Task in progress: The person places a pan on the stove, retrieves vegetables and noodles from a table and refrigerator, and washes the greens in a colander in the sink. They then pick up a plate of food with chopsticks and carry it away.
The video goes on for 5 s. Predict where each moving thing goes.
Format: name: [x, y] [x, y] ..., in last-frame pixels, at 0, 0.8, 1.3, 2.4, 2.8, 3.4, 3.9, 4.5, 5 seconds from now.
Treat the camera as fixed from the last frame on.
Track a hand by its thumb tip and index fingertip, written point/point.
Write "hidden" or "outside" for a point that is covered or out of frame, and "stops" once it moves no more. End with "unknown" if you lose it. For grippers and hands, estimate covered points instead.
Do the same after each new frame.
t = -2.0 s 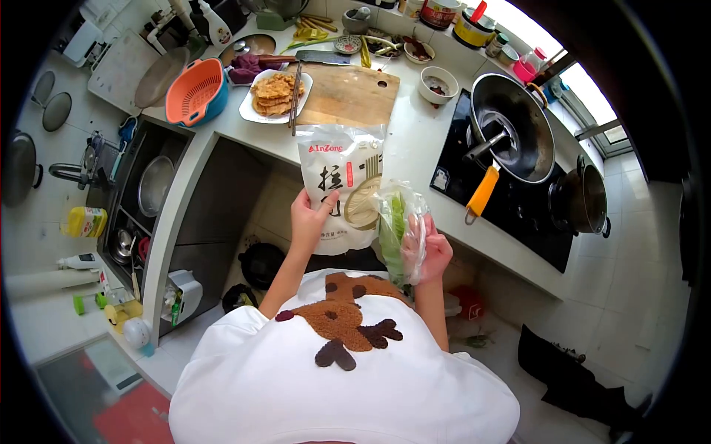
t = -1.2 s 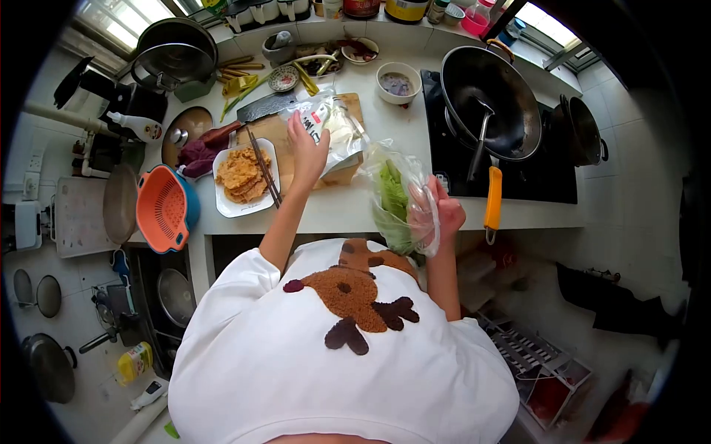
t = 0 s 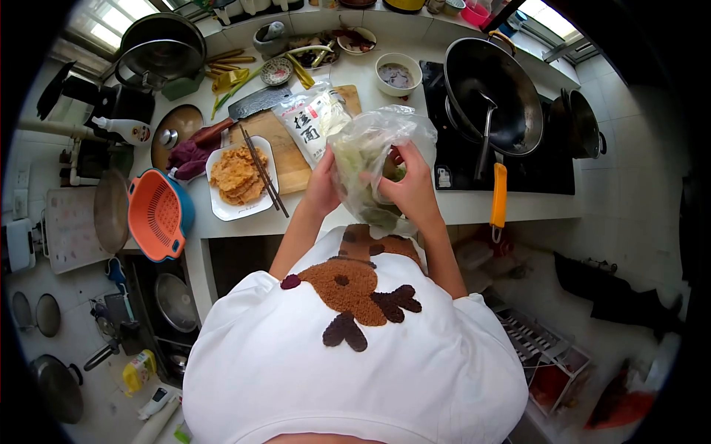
clear plastic bag: [378, 161] [360, 157] [359, 157] [367, 165] [364, 161] [363, 157] [361, 175] [344, 154] [343, 147]
large head of leafy greens: [358, 172] [349, 183] [354, 179] [358, 187] [360, 188] [348, 190] [364, 184] [391, 183] [461, 179]
small head of leafy greens: hidden [402, 177] [382, 176] [378, 181] [383, 180] [391, 169] [383, 144] stops
left hand: [328, 139]/[358, 135] [313, 140]/[337, 130] [337, 143]/[350, 138] [370, 180]/[363, 154] [354, 169]/[355, 144] [324, 153]/[333, 141] [338, 149]/[345, 149] [308, 147]/[317, 146] [311, 139]/[311, 133]
right hand: [367, 170]/[387, 148] [417, 147]/[424, 137] [376, 164]/[378, 141] [386, 172]/[384, 154] [389, 168]/[386, 148] [403, 152]/[404, 135] [356, 173]/[368, 150] [398, 162]/[397, 150] [479, 166]/[490, 137]

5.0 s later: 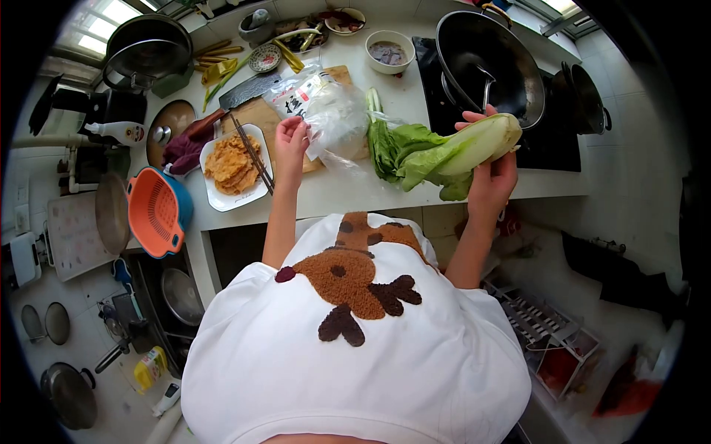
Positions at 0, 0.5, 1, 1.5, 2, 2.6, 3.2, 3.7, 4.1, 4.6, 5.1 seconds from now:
clear plastic bag: [336, 128] [360, 123] [360, 123] [360, 123] hidden hidden hidden hidden hidden hidden hidden
large head of leafy greens: [455, 153] [440, 171] [239, 274] [174, 340] [185, 364] [175, 337] [169, 335] [169, 335] [187, 320] [173, 327] [164, 331]
orange colander with blue basin: [158, 212] [158, 212] [158, 212] [157, 211] [151, 277] [174, 324] [169, 313] [167, 317] [172, 321] [174, 318] [179, 305]
left hand: [300, 122]/[300, 116] [380, 170]/[400, 167] [256, 296]/[241, 255] [183, 347]/[178, 326] [194, 370]/[194, 357] [169, 332]/[173, 334] [133, 329]/[131, 329] [146, 329]/[136, 333] [175, 301]/[172, 304] [152, 309]/[155, 306] [148, 311]/[150, 311]
right hand: [474, 138]/[485, 107] [511, 119]/[471, 78] [198, 235]/[195, 236] [174, 194]/[174, 184] [157, 261]/[158, 250] [163, 306]/[160, 299] [160, 295]/[159, 290] [159, 301]/[159, 295] [165, 305]/[164, 300] [167, 304]/[165, 298] [175, 290]/[173, 285]

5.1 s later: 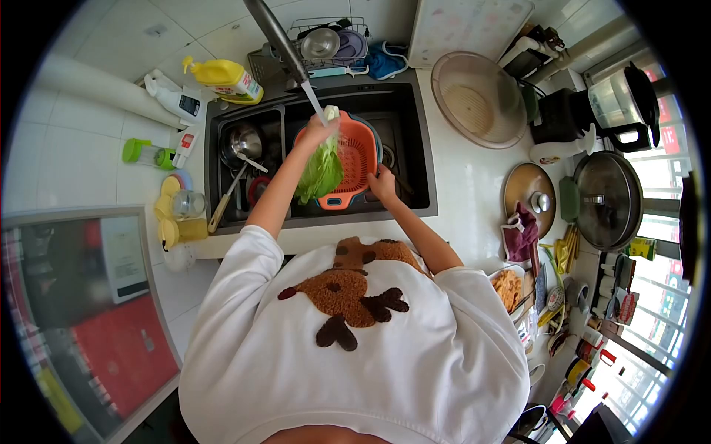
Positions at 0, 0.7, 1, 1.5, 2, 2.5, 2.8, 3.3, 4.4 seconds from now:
large head of leafy greens: [322, 159] [322, 151] [328, 147] [307, 137] [323, 135] [348, 150] [338, 150] [333, 150] [332, 155]
orange colander with blue basin: [340, 160] [343, 153] [355, 153] [360, 155] [351, 161] [349, 164] [345, 163] [345, 155] [348, 163]
left hand: [343, 118]/[333, 111] [337, 109]/[331, 104] [340, 97]/[334, 94] [291, 88]/[285, 80] [302, 99]/[292, 92] [342, 114]/[335, 103] [327, 100]/[320, 95] [321, 104]/[314, 99] [313, 157]/[311, 151]
right hand: [371, 170]/[374, 164] [376, 163]/[378, 155] [388, 165]/[388, 156] [385, 173]/[386, 173] [383, 165]/[386, 173] [382, 168]/[385, 170] [383, 168]/[385, 167] [385, 166]/[385, 155] [386, 174]/[383, 173]

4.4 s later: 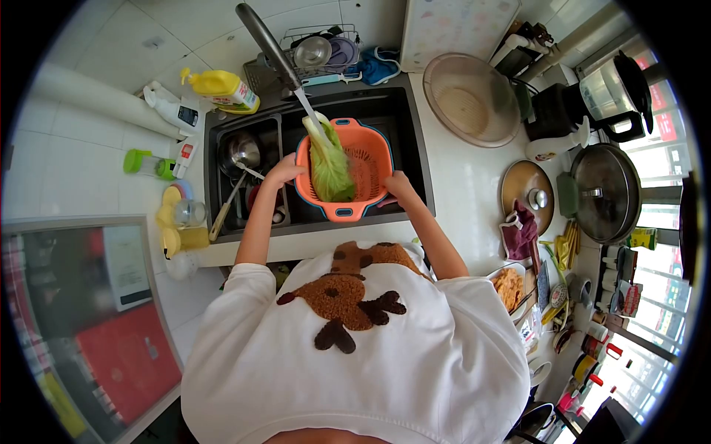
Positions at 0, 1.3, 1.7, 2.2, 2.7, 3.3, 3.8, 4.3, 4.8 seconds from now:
large head of leafy greens: [328, 161] [443, 188] [511, 194] [506, 207] [448, 185] [453, 203] [463, 210] [435, 189] [465, 192]
orange colander with blue basin: [344, 169] [442, 209] [478, 210] stops
left hand: [310, 164]/[308, 158] [456, 159]/[448, 134] [518, 171]/[522, 143] [512, 191]/[524, 170] [481, 190]/[503, 177] [484, 182]/[499, 166] [497, 189]/[509, 180] [457, 141]/[466, 128] [477, 184]/[480, 162]
right hand: [383, 178]/[380, 177] [464, 245]/[463, 236] [488, 246]/[489, 238] [526, 211]/[543, 195] [500, 200]/[507, 199] [510, 198]/[519, 189] [503, 199]/[506, 196] [456, 176]/[462, 149] [479, 185]/[490, 170]

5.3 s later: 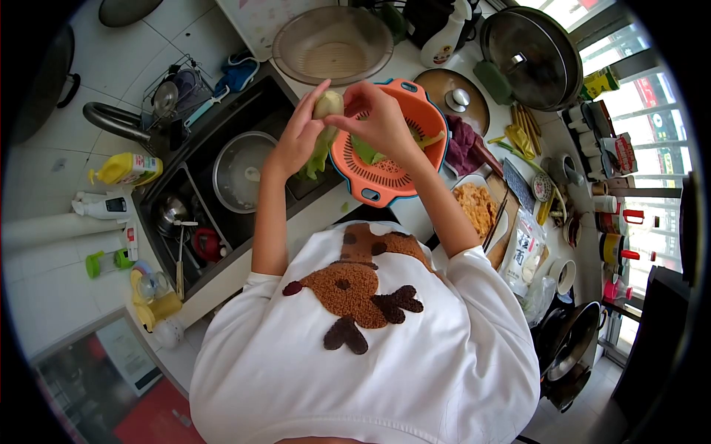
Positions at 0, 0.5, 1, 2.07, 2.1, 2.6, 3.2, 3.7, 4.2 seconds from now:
large head of leafy greens: [322, 131] [318, 132] [320, 126] [292, 158] [290, 156] [333, 148] [337, 151] [320, 147] [299, 132]
left hand: [326, 119]/[328, 80] [349, 123]/[321, 69] [350, 109]/[346, 78] [356, 125]/[351, 104] [354, 124]/[348, 104] [359, 106]/[364, 85] [365, 134]/[366, 117] [364, 125]/[362, 111] [308, 81]/[319, 81]
right hand: [334, 117]/[342, 96] [342, 112]/[336, 93] [365, 91]/[364, 85] [408, 109]/[411, 109] [411, 109]/[415, 109] [360, 117]/[362, 107] [369, 125]/[379, 116] [369, 126]/[375, 116] [415, 113]/[421, 103]

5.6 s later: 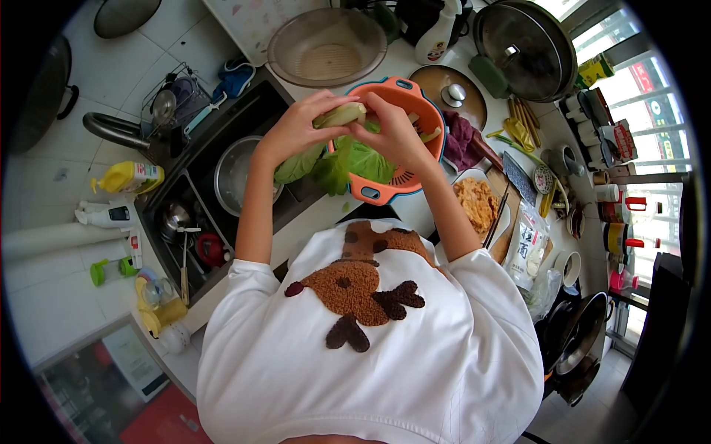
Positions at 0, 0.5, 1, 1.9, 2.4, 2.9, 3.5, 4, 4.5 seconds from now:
large head of leafy greens: [314, 142] [325, 130] [327, 140] [327, 147] [341, 151] [316, 137] [334, 144] [515, 302] [505, 358]
left hand: [348, 129]/[359, 97] [357, 108]/[362, 77] [359, 110]/[361, 85] [332, 100]/[344, 98] [357, 122]/[356, 111] [351, 113]/[347, 104] [371, 126]/[367, 109] [550, 261]/[543, 260] [522, 320]/[538, 322]
right hand: [352, 124]/[357, 107] [368, 100]/[374, 95] [373, 108]/[381, 99] [382, 102]/[386, 94] [363, 116]/[369, 105] [372, 113]/[369, 98] [408, 109]/[432, 95] [523, 303]/[525, 286] [518, 349]/[516, 343]

